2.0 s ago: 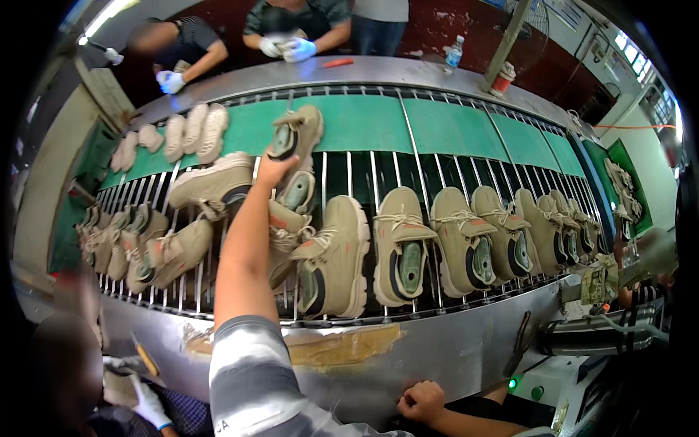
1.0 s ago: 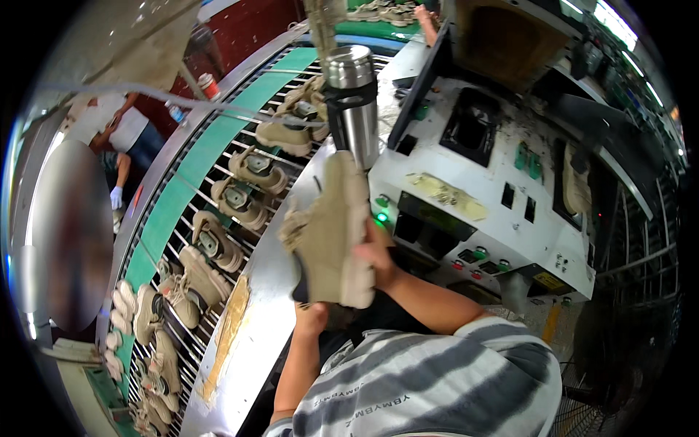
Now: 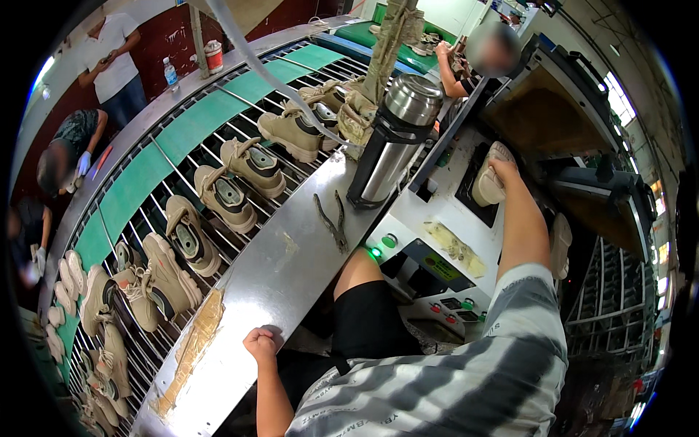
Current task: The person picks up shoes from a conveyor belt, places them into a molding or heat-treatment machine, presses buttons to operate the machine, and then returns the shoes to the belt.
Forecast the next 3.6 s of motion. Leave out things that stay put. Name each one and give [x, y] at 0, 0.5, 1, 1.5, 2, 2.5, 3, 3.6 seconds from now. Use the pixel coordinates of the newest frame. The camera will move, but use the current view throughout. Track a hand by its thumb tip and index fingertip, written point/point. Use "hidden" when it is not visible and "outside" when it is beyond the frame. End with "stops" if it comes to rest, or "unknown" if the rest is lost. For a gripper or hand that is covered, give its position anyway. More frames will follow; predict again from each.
khaki lace-up sneaker: [560, 246] [560, 246] [561, 238] [570, 247] [554, 288] [240, 352] [198, 396] [201, 392]
left hand: [263, 336]/[269, 336] [293, 291]/[293, 282] [355, 261]/[361, 253] [252, 310]/[256, 306] [334, 320]/[331, 309] [234, 411]/[232, 370] [215, 424]/[201, 413] [113, 313]/[110, 319]
right hand: [490, 163]/[506, 164] [480, 176]/[496, 175] [546, 251]/[562, 244] [562, 255]/[580, 252] [534, 294]/[538, 287] [311, 402]/[285, 383] [297, 379]/[285, 371] [309, 339]/[306, 336]

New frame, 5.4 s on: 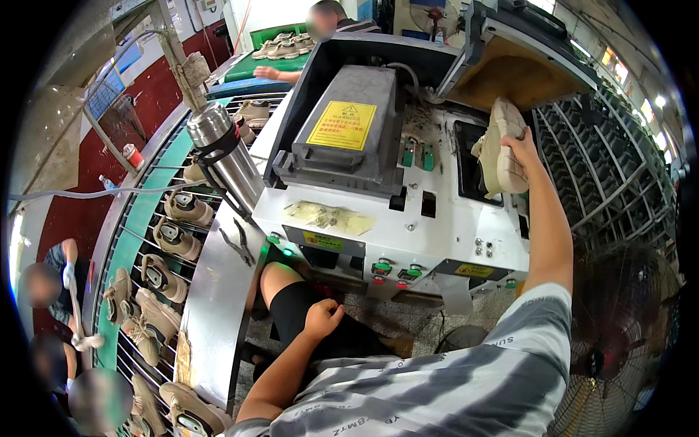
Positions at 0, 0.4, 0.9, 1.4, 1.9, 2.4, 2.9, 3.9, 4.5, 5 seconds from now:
khaki lace-up sneaker: [197, 412] [197, 412] [197, 412] [197, 412] [197, 412] [163, 358] [149, 331] [152, 323] stops
khaki lace-up sneaker: [501, 147] [482, 153] stops
khaki lace-up sneaker: hidden hidden hidden hidden [153, 381] [153, 381] [153, 381] [181, 391] [212, 347] [216, 317]
left hand: [343, 308]/[336, 311] [343, 302]/[338, 306] [417, 293]/[415, 294] [281, 313]/[283, 311] [222, 424]/[205, 435] [174, 356]/[162, 366] [170, 347]/[152, 344] [184, 387]/[157, 374] [212, 336]/[187, 323] [213, 300]/[188, 296]
right hand: [505, 141]/[526, 126] [478, 146]/[496, 132] [521, 285]/[517, 289] [386, 290]/[390, 292] [281, 319]/[284, 318] [279, 323]/[282, 321] [276, 321]/[278, 319] [272, 325]/[275, 322] [291, 285]/[292, 281] [343, 127]/[377, 106]

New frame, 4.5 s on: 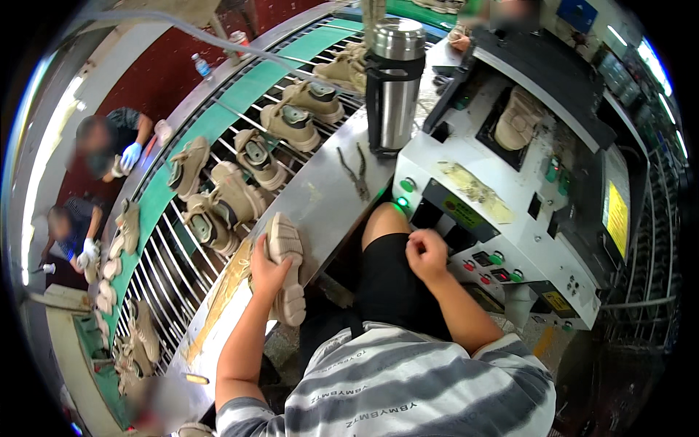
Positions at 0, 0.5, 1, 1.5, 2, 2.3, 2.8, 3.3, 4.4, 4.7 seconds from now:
khaki lace-up sneaker: [519, 118] [519, 120] [536, 110] [267, 190] [172, 251] [189, 247] [197, 242] stops
khaki lace-up sneaker: [282, 269] [302, 238] [298, 240] [298, 287] [302, 241] [302, 245] [410, 224] [537, 120] [516, 116] [517, 115]
left hand: [289, 258]/[264, 234] [307, 220]/[277, 205] [310, 220]/[284, 206] [249, 259]/[270, 224] [171, 268]/[168, 270] [193, 249]/[179, 261] [255, 259]/[254, 259] [289, 253]/[289, 252] [290, 252]/[290, 251] [283, 247]/[284, 245]
right hand: [411, 240]/[415, 236] [505, 111]/[538, 110] [554, 99]/[567, 96] [320, 265]/[338, 167] [314, 253]/[320, 212] [319, 260]/[324, 221] [457, 234]/[418, 219] [545, 118]/[555, 108] [496, 128]/[517, 114] [496, 131]/[513, 118]

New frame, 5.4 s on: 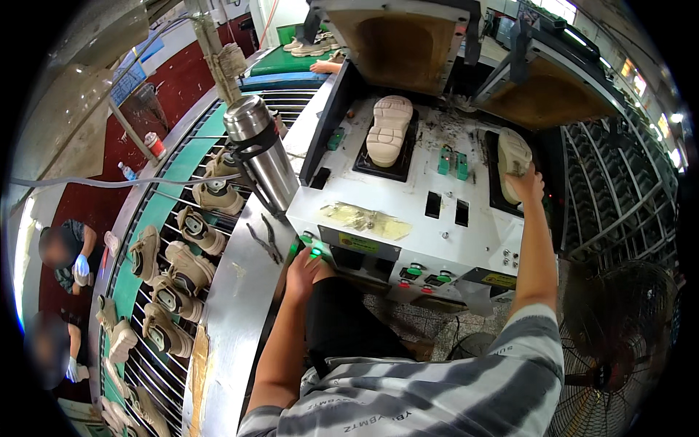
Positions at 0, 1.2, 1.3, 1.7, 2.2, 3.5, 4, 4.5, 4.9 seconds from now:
khaki lace-up sneaker: [514, 164] [262, 293] [205, 329] [157, 372] [163, 355] stops
khaki lace-up sneaker: [144, 253] [144, 253] [144, 253] [144, 253] [144, 253] [139, 241] [161, 291] [359, 290] [535, 199]
left hand: [299, 253]/[305, 247] [244, 364]/[242, 313] [202, 387]/[203, 342] [163, 383]/[159, 381] [176, 364]/[164, 369] [145, 254]/[138, 257] [174, 320]/[168, 315] [334, 341]/[329, 322] [364, 318]/[363, 315]
right hand: [511, 177]/[530, 164] [304, 341]/[287, 305] [267, 360]/[247, 337] [287, 335]/[278, 328] [252, 311]/[251, 310] [240, 301]/[241, 298] [216, 296]/[215, 281] [379, 309]/[377, 274] [544, 205]/[565, 182]

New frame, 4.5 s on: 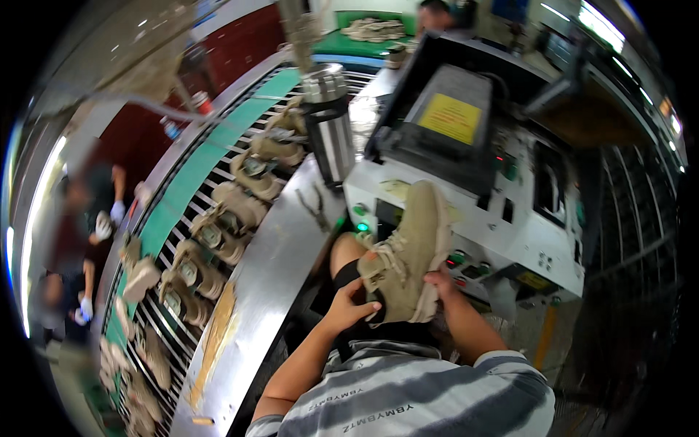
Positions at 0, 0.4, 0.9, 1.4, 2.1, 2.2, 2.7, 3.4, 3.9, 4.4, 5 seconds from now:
khaki lace-up sneaker: hidden hidden hidden hidden hidden [453, 131] [453, 131] [453, 131] [454, 125] [465, 131] [262, 321]
khaki lace-up sneaker: [407, 257] [569, 201] [554, 175] [559, 175] [561, 177] [560, 178] [561, 181] [561, 181] hidden hidden hidden
left hand: [375, 304]/[372, 285] [400, 291]/[400, 288] [404, 286]/[402, 284] [406, 287]/[404, 284] [408, 293]/[406, 289] [409, 293]/[406, 289] [444, 303]/[441, 300] [337, 270]/[342, 271] [282, 303]/[285, 304] [296, 292]/[299, 290] [261, 355]/[269, 325]
right hand: [421, 279]/[421, 248] [577, 207]/[596, 191] [553, 168]/[565, 156] [553, 182]/[569, 181] [553, 180]/[569, 181] [553, 181]/[567, 180] [572, 291]/[565, 295] [442, 230]/[454, 216] [441, 118]/[474, 105] [484, 116]/[487, 109] [335, 290]/[326, 276]

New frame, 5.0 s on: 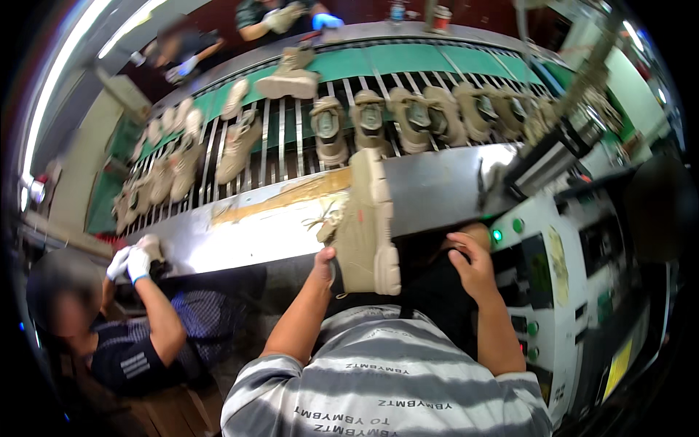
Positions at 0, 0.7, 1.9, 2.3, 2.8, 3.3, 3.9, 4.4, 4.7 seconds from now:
khaki lace-up sneaker: [362, 224] [283, 148] stops
khaki lace-up sneaker: hidden [387, 57] [387, 57] [387, 57] [387, 57] [390, 58] [404, 87] [430, 154] [520, 208]
left hand: [329, 250]/[353, 231] [276, 139]/[273, 142] [314, 217]/[313, 214] [370, 121]/[374, 120] [366, 63]/[369, 68] [387, 60]/[379, 65] [381, 54]/[393, 58] [400, 177]/[432, 178] [474, 232]/[485, 239]
right hand: [452, 253]/[452, 237] [524, 237]/[525, 236] [566, 192]/[572, 187] [446, 165]/[447, 163] [441, 156]/[447, 160] [438, 161]/[443, 163] [445, 156]/[450, 161] [458, 173]/[437, 163] [543, 220]/[527, 192]

